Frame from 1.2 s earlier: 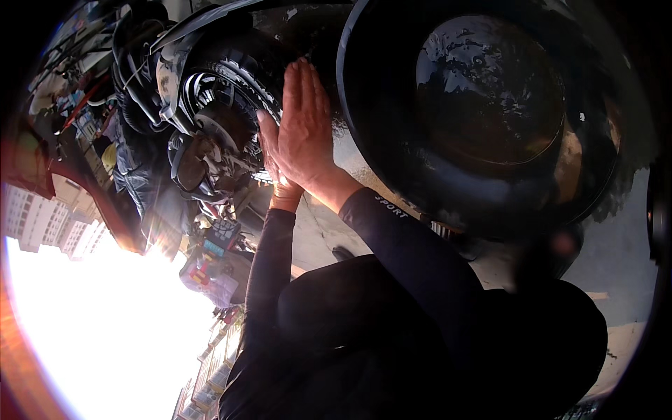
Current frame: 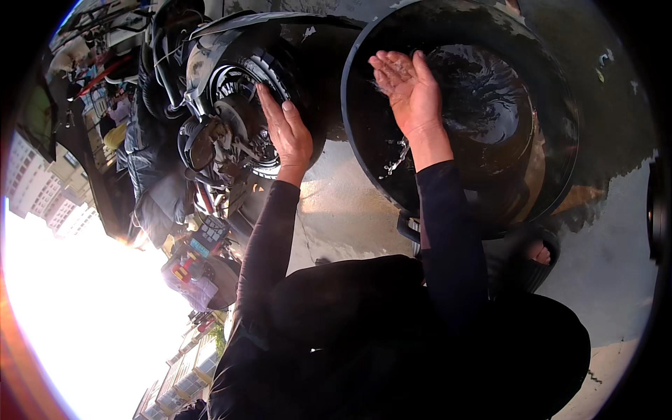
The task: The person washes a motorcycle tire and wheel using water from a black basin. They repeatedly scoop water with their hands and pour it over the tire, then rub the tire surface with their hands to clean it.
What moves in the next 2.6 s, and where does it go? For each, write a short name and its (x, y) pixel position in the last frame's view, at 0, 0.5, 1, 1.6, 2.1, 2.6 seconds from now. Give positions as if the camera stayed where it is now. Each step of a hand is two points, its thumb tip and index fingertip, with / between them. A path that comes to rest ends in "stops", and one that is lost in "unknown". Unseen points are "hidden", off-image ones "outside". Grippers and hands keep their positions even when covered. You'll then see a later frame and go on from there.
black plastic basin: (460, 113) (460, 113) (460, 113) (504, 88) (543, 97) (604, 123)
left hand: (287, 102)/(262, 86) (309, 151)/(282, 117) (309, 139)/(281, 110) (305, 117)/(274, 94) (286, 70)/(255, 49) (273, 81)/(251, 55)
right hand: (420, 52)/(389, 54) (248, 51)/(276, 33) (312, 160)/(328, 121) (610, 88)/(609, 69) unknown

